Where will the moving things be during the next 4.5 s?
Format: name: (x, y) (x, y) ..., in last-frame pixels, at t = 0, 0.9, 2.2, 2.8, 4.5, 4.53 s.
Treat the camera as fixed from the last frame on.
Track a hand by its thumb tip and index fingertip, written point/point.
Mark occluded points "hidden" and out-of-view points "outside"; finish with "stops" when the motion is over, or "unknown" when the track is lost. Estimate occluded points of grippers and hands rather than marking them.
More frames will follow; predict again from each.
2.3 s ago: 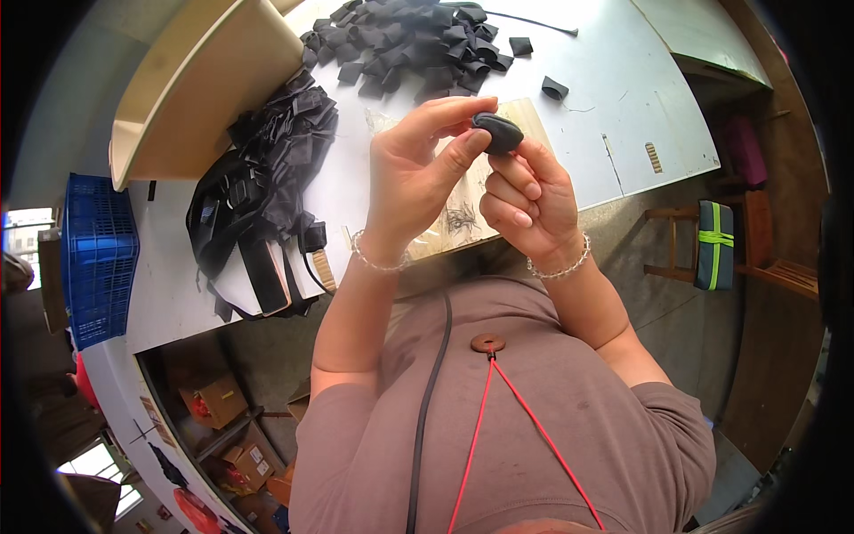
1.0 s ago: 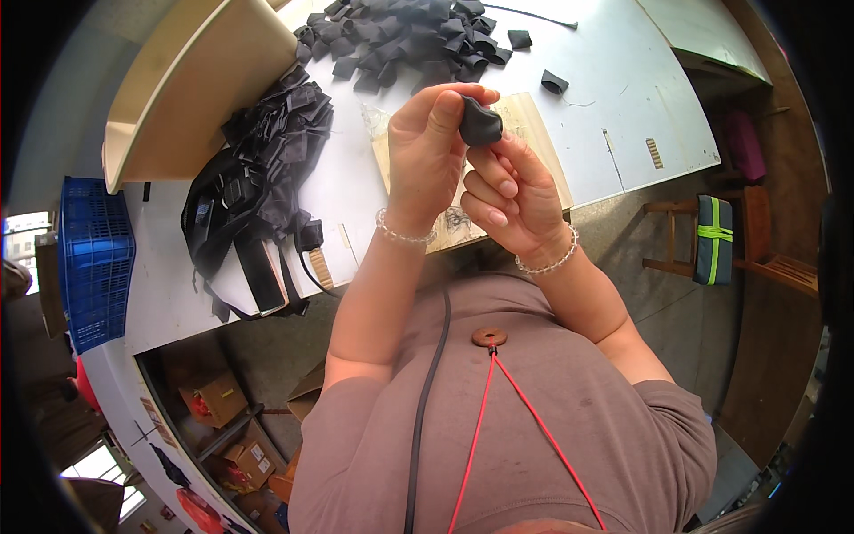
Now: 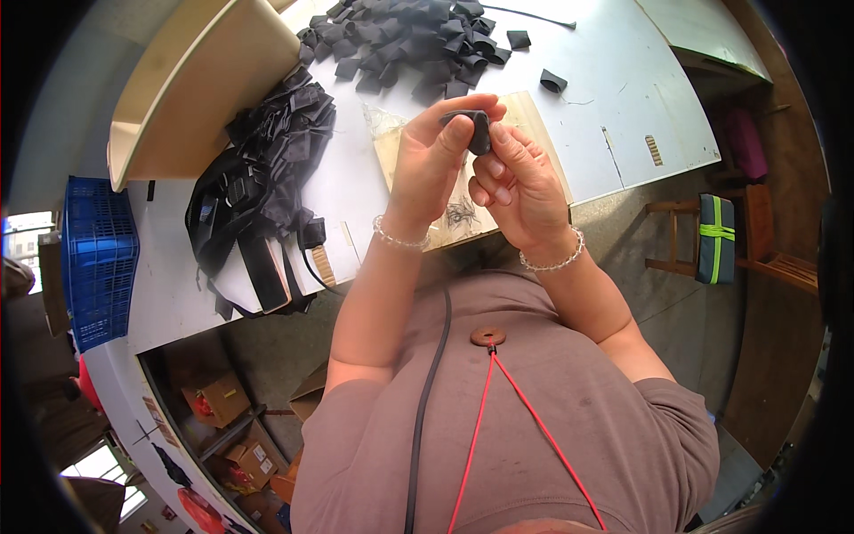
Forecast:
small black fabric piece: (476, 131) (464, 122) (453, 114) (496, 136) (479, 126) (480, 127)
left hand: (452, 112)/(485, 101) (441, 111)/(459, 96) (430, 98)/(454, 90) (489, 129)/(498, 111) (460, 105)/(478, 94) (460, 105)/(477, 94)
right hand: (506, 125)/(490, 141) (496, 128)/(478, 144) (458, 121)/(468, 99) (506, 149)/(516, 137) (486, 142)/(498, 137) (486, 142)/(498, 136)

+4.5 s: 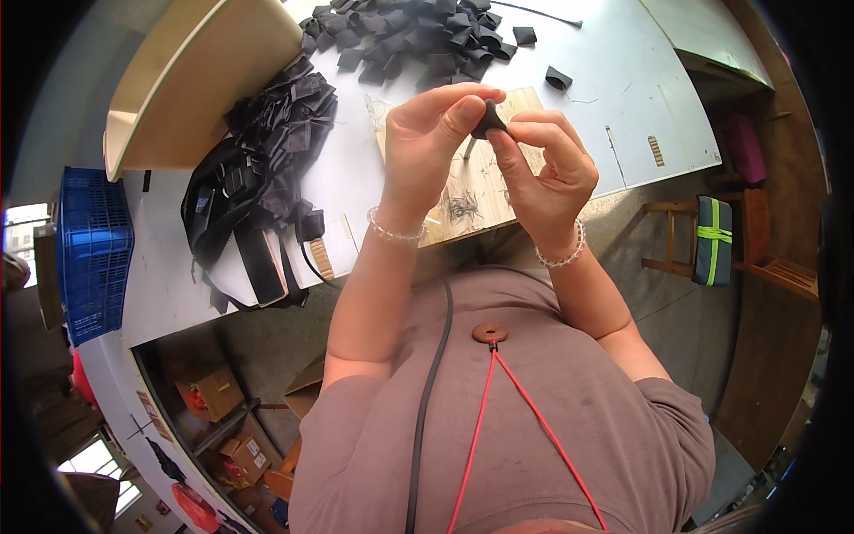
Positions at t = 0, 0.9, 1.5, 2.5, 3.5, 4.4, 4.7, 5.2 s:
small black fabric piece: (490, 120) (480, 109) (465, 100) (470, 103) (463, 100) (473, 111) (470, 112) (466, 111)
left hand: (471, 97)/(488, 87) (451, 82)/(481, 77) (434, 86)/(460, 77) (451, 97)/(477, 85) (441, 98)/(447, 80) (460, 107)/(458, 87) (456, 110)/(460, 92) (448, 109)/(455, 92)
right hand: (495, 135)/(508, 130) (488, 123)/(502, 117) (474, 112)/(487, 96) (476, 117)/(490, 102) (475, 104)/(486, 91) (482, 118)/(493, 104) (474, 116)/(485, 96) (470, 114)/(478, 94)

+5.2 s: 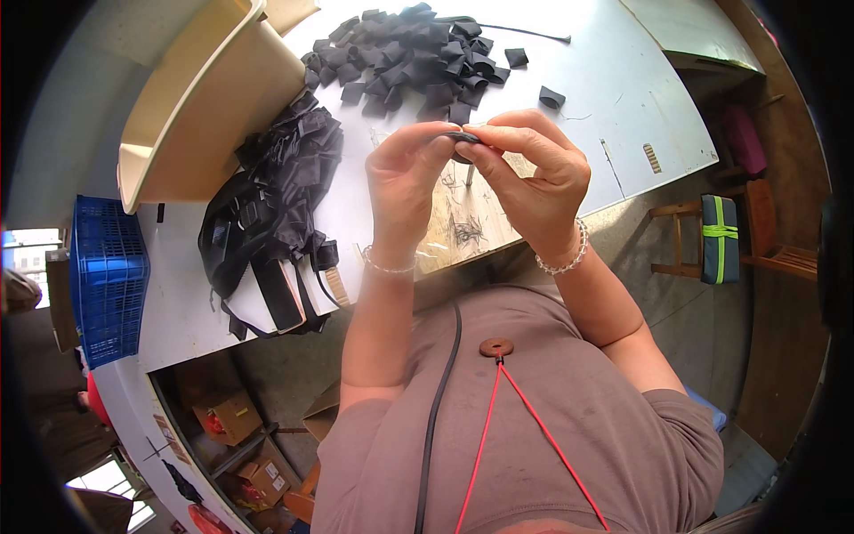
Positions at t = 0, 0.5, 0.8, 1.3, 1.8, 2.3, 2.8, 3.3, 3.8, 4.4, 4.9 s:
small black fabric piece: (462, 144) (468, 150) (471, 152) (470, 149) (464, 149) (464, 148) (470, 142) (460, 140) (469, 143) (477, 146) (494, 145)
left hand: (445, 143)/(451, 126) (452, 149)/(459, 133) (460, 152)/(457, 134) (457, 148)/(457, 131) (449, 146)/(455, 131) (449, 143)/(458, 130) (449, 145)/(445, 124) (443, 143)/(450, 126) (449, 143)/(454, 124) (458, 156)/(455, 133) (485, 146)/(479, 120)
right hand: (466, 148)/(471, 129) (472, 152)/(480, 137) (483, 152)/(493, 138) (485, 154)/(495, 139) (471, 150)/(482, 137) (469, 151)/(481, 140) (469, 151)/(480, 129) (463, 145)/(471, 129) (470, 146)/(481, 131) (474, 160)/(490, 127) (505, 148)/(512, 136)

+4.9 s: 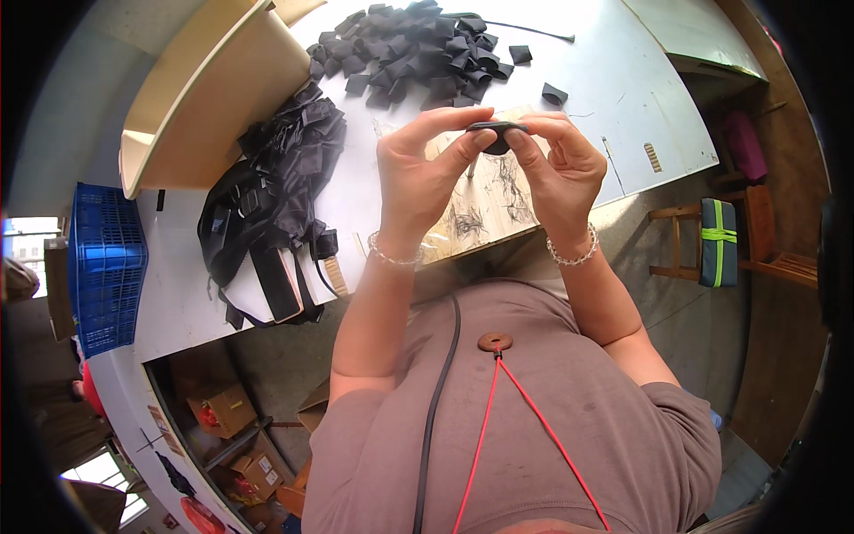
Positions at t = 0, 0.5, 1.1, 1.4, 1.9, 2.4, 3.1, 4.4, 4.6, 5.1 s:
small black fabric piece: (496, 135) (474, 131) (462, 125) (463, 128) (484, 56) hidden hidden hidden hidden hidden
small black fabric piece: hidden hidden hidden hidden hidden hidden (437, 183) (458, 209) (464, 202) (462, 220)
left hand: (487, 135)/(482, 111) (460, 123)/(469, 105) (442, 120)/(455, 107) (442, 124)/(456, 110) (315, 133)/(308, 121) (315, 125)/(313, 125) (421, 209)/(414, 197) (451, 214)/(440, 187) (456, 219)/(435, 185) (455, 224)/(444, 194)
right hand: (507, 138)/(514, 127) (490, 139)/(500, 124) (470, 136)/(482, 120) (478, 135)/(490, 122) (494, 43)/(489, 52) (528, 48)/(517, 52) (458, 202)/(456, 194) (473, 226)/(470, 202) (467, 224)/(475, 196) (466, 213)/(467, 204)

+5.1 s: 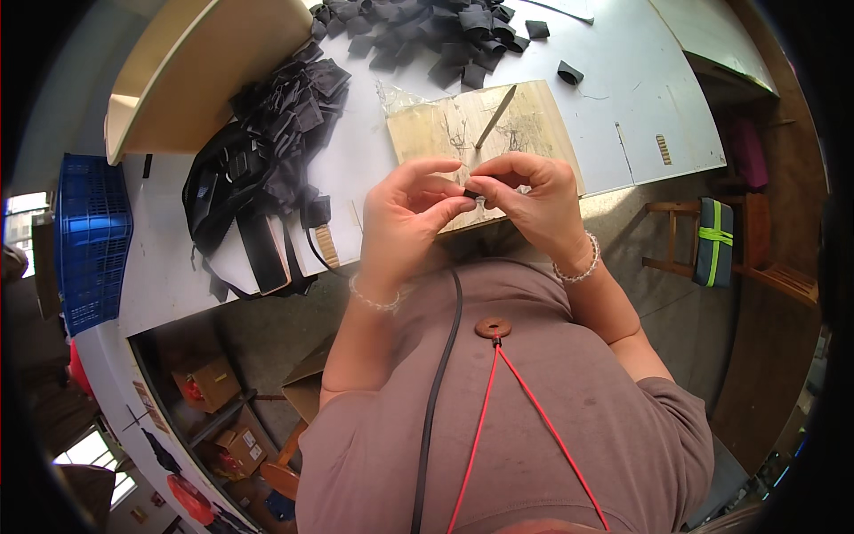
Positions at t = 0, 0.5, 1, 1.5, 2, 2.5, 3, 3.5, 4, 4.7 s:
small black fabric piece: (471, 192) (472, 168) (477, 149) (481, 178) (487, 195) (490, 195) (496, 179) (511, 213) (508, 202) (491, 201)
left hand: (463, 196)/(453, 163) (467, 189)/(463, 153) (471, 169)/(464, 152) (467, 167)/(469, 146) (468, 199)/(495, 203) (467, 177)/(482, 171) (480, 177)/(491, 169) (488, 198)/(500, 209) (475, 171)/(483, 209) (471, 173)/(480, 191)
right hand: (476, 185)/(478, 175) (485, 179)/(482, 166) (491, 160)/(492, 145) (487, 197)/(482, 195) (502, 169)/(492, 169) (516, 172)/(494, 132) (515, 175)/(522, 142) (512, 190)/(500, 167) (518, 192)/(510, 187) (500, 195)/(496, 200)

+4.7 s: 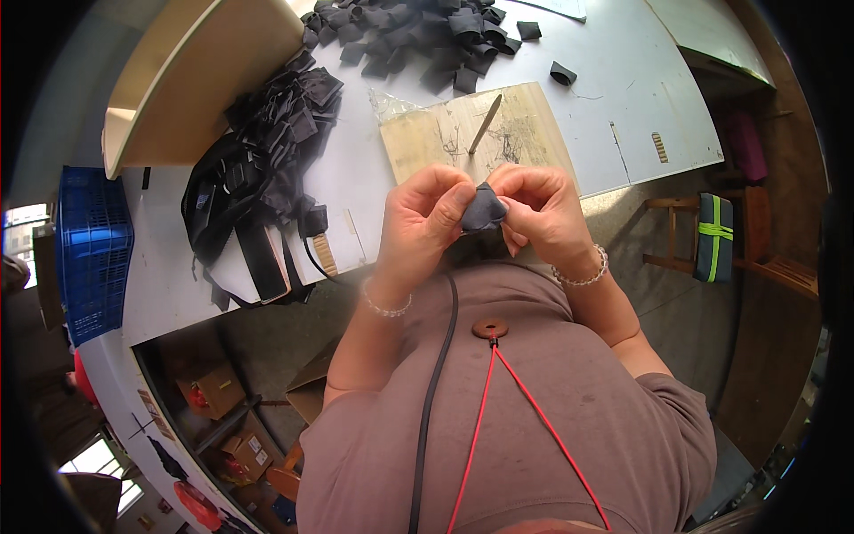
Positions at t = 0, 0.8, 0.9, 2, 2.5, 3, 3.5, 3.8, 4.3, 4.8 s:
small black fabric piece: (483, 208) (487, 111) (489, 98) (512, 112) (506, 114) (495, 108) (480, 99) (488, 113) (473, 100) (479, 104)
left hand: (462, 181)/(471, 198) (424, 122)/(471, 118) (424, 112)/(472, 106) (519, 121)/(511, 83) (512, 112)/(513, 85) (482, 94)/(502, 84) (459, 95)/(473, 75) (472, 101)/(476, 82) (472, 100)/(470, 81) (478, 110)/(477, 88)
right hand: (493, 202)/(488, 206) (512, 123)/(493, 135) (517, 114)/(497, 127) (530, 122)/(522, 140) (526, 124)/(516, 142) (498, 123)/(519, 88) (486, 114)/(494, 99) (491, 131)/(503, 108) (487, 108)/(498, 89) (493, 111)/(498, 93)

